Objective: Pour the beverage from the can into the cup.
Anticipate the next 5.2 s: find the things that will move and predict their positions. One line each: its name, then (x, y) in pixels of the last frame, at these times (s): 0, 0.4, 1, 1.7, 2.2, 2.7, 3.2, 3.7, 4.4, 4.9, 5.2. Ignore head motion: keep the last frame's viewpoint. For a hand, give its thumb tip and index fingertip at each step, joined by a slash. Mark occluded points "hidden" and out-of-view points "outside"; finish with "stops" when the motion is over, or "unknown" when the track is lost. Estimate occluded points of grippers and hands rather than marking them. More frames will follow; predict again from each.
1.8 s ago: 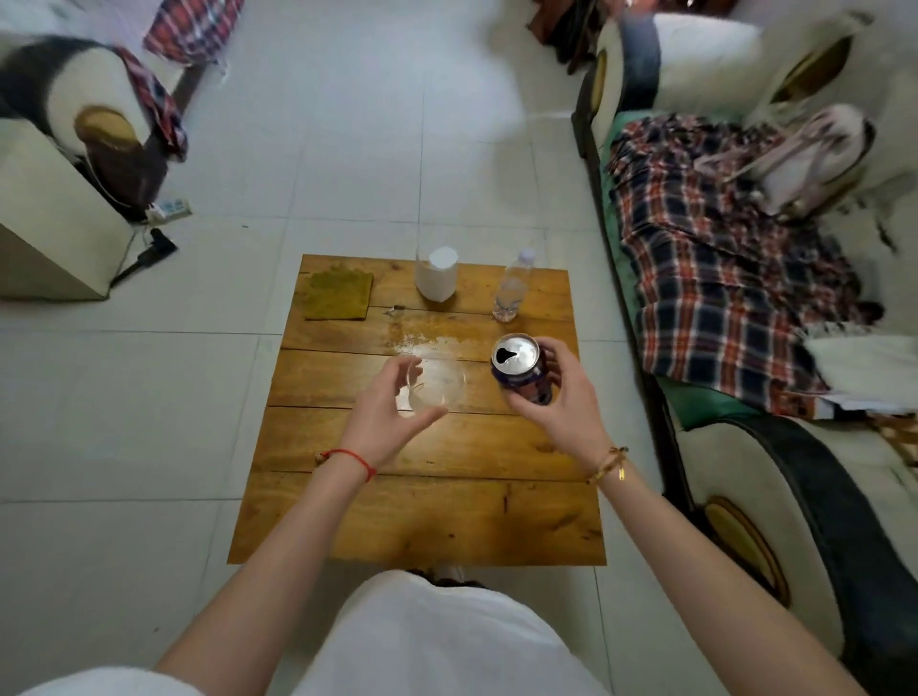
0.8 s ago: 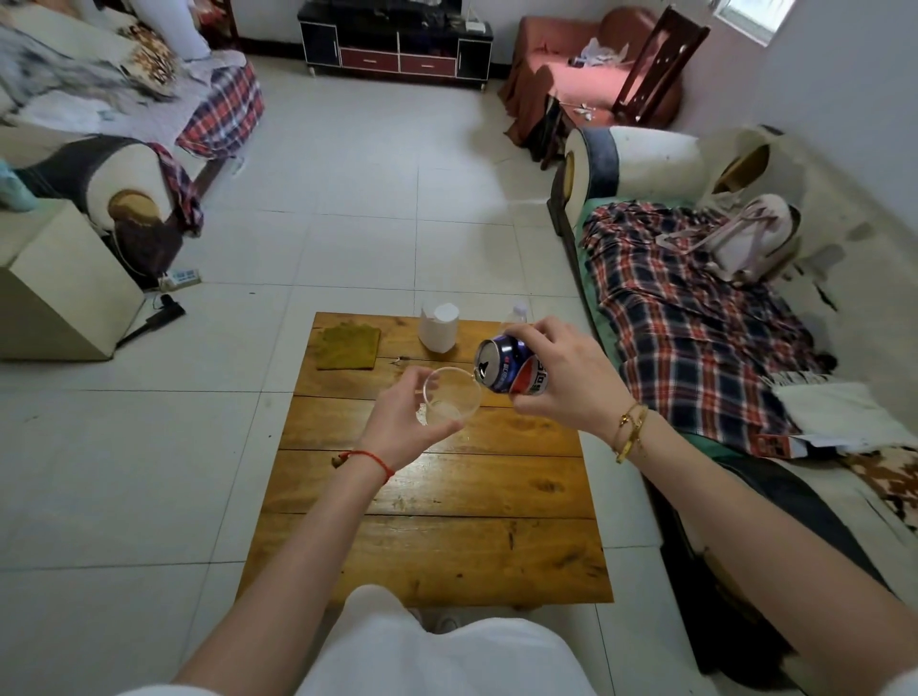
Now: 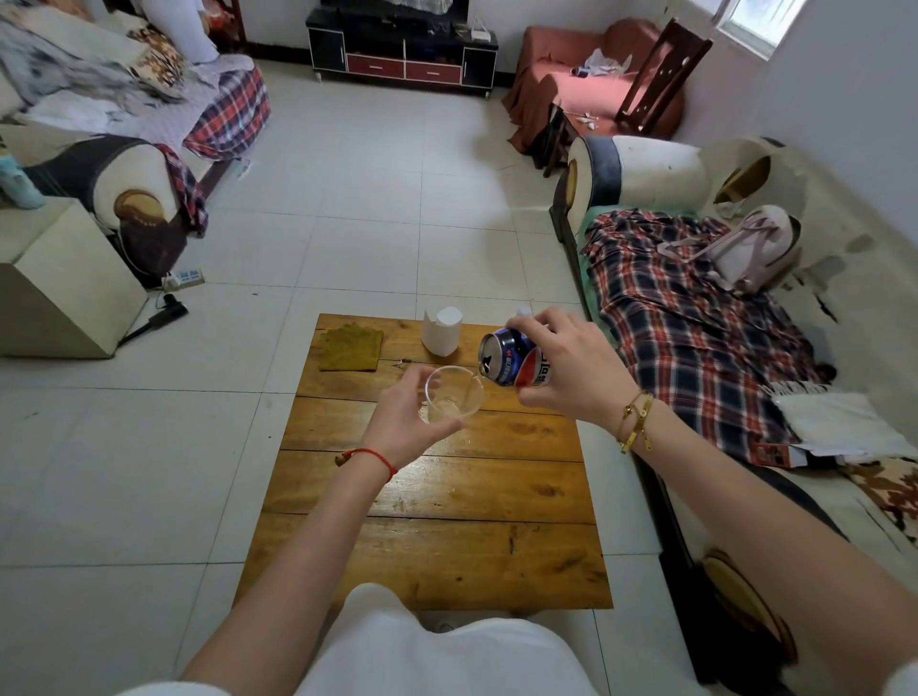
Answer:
right hand: (518, 389)/(512, 327) (516, 387)/(509, 326) (519, 384)/(509, 320) (516, 379)/(508, 316) (512, 381)/(503, 316) (515, 382)/(502, 315) (518, 381)/(508, 312) (526, 377)/(515, 310) stops

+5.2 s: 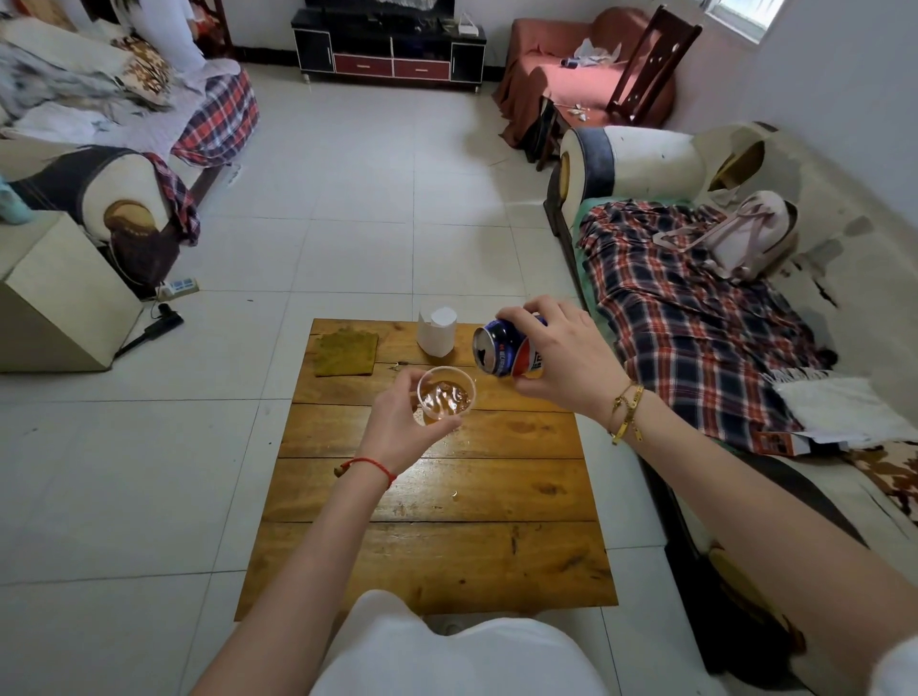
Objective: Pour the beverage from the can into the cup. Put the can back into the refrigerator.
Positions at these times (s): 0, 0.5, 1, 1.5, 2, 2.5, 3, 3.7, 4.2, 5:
blue Pepsi can: (508, 349) (524, 379) (513, 449) (499, 475) (499, 481) (496, 479) (489, 464) (311, 494) outside outside
clear plastic cup: (445, 396) (418, 400) (414, 447) (411, 474) (412, 478) (413, 487) (413, 487) (413, 487) (413, 487) hidden
left hand: (465, 422)/(436, 379) (438, 423)/(408, 387) (427, 469)/(403, 439) (421, 494)/(399, 468) (420, 503)/(392, 471) (458, 515)/(459, 515) (459, 475)/(470, 485) (290, 508)/(309, 518) outside outside
right hand: (514, 376)/(505, 314) (507, 400)/(529, 357) (497, 468)/(518, 435) (484, 488)/(506, 464) (486, 495)/(508, 466) (490, 494)/(508, 468) (485, 477)/(502, 446) (324, 487)/(318, 459) outside outside

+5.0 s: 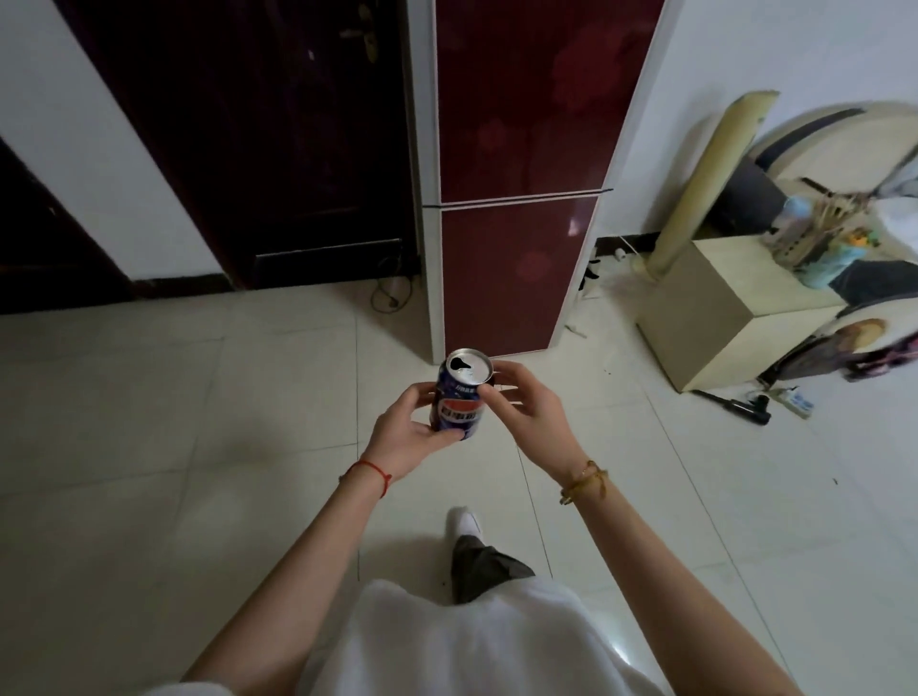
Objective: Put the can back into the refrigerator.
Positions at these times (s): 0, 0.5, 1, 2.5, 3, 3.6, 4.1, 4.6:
blue Pepsi can: (460, 392) (450, 224) (413, 167) (369, 67) (421, 70) (509, 51) (589, 10) outside
dark red upper refrigerator door: (542, 93) (542, 93) (542, 93) outside (560, 3) (658, 28) (724, 11) (781, 1)
left hand: (469, 436)/(445, 393) (460, 275)/(434, 247) (424, 211)/(403, 193) (386, 116)/(371, 100) (435, 134)/(424, 108) (519, 135)/(519, 102) (597, 110)/(601, 82) (676, 61)/(685, 33)
right hand: (480, 388)/(483, 370) (463, 229)/(462, 220) (443, 161)/(439, 160) (419, 58)/(412, 39) (486, 90)/(475, 52) (604, 122)/(625, 69) (696, 107)/(758, 73) (836, 58)/(864, 69)

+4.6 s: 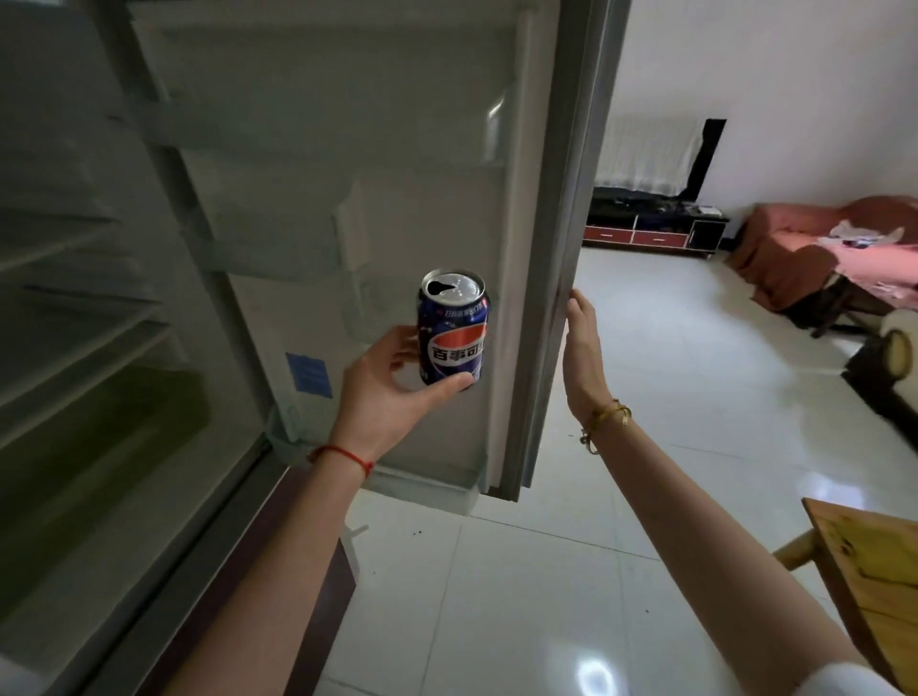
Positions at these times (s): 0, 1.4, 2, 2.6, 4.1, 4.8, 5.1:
blue Pepsi can: (452, 329) (457, 248) (434, 270) (434, 270) hidden hidden hidden
dark red upper refrigerator door: (387, 237) (385, 219) (382, 224) (370, 240) (183, 343) (8, 307) outside
left hand: (470, 381)/(437, 344) (458, 294)/(455, 279) (438, 305)/(436, 282) (476, 400)/(451, 345) (182, 640)/(77, 603) outside outside
right hand: (570, 301)/(565, 290) (567, 258)/(562, 259) (569, 264)/(565, 264) (567, 307)/(569, 293) (194, 606)/(144, 522) outside outside

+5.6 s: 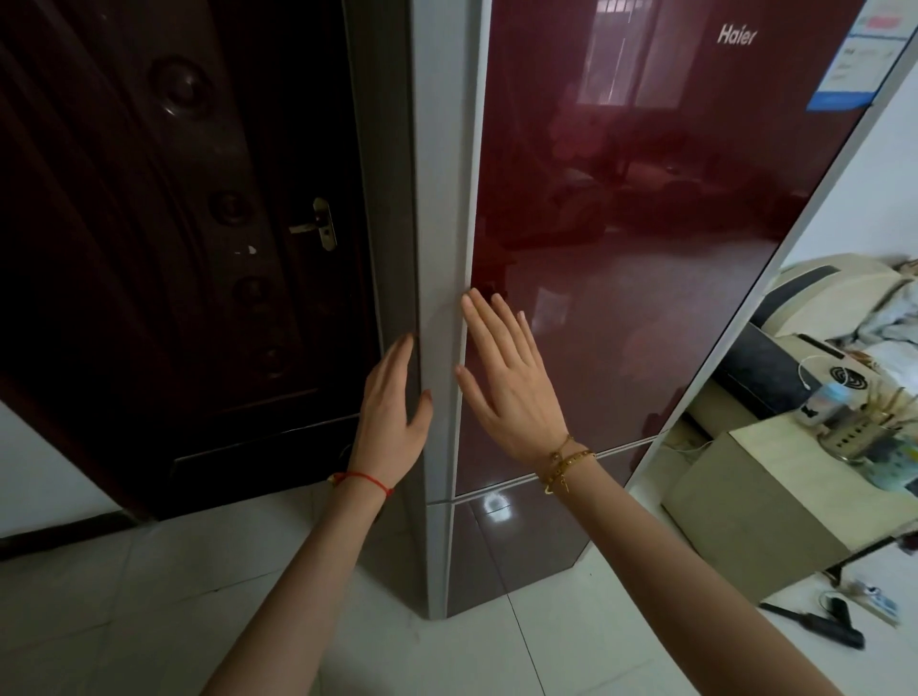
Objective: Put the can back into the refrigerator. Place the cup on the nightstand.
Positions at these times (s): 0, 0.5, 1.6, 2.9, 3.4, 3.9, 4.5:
left hand: (433, 390)/(411, 334) (472, 464)/(465, 406) outside unknown
right hand: (459, 362)/(473, 300) (566, 457)/(585, 401) outside unknown

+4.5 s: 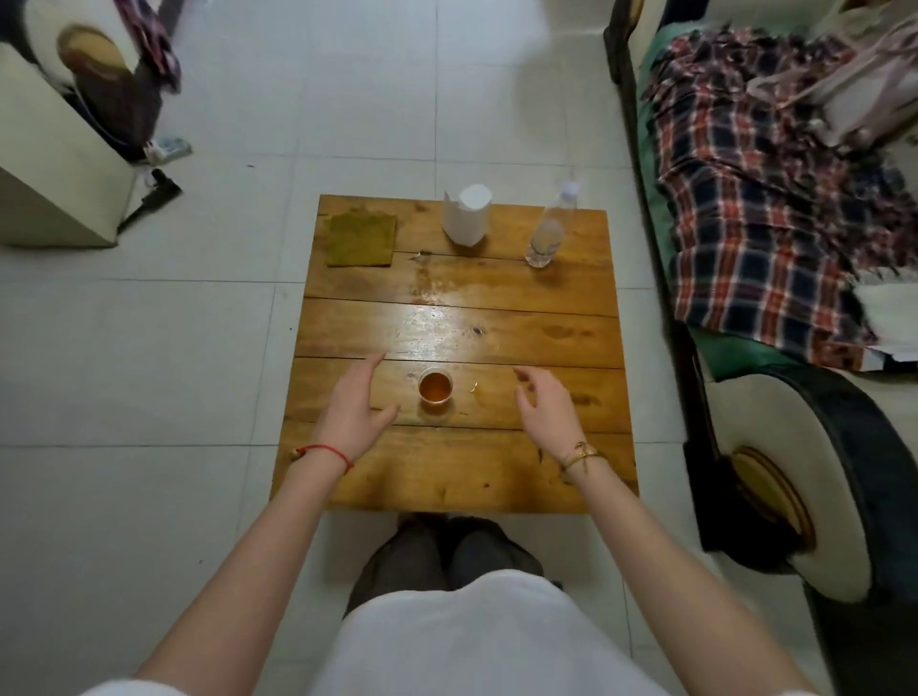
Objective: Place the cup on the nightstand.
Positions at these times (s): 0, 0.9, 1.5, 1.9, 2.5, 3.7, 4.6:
clear plastic cup: (436, 389) (434, 391) (415, 390) (368, 420) (60, 512) outside outside
left hand: (400, 406)/(383, 351) (446, 403)/(430, 375) (431, 411)/(407, 369) (385, 450)/(348, 399) (45, 556)/outside outside outside
right hand: (519, 386)/(515, 368) (457, 392)/(452, 387) (449, 394)/(434, 402) (408, 422)/(392, 437) (97, 505)/(77, 535) outside outside

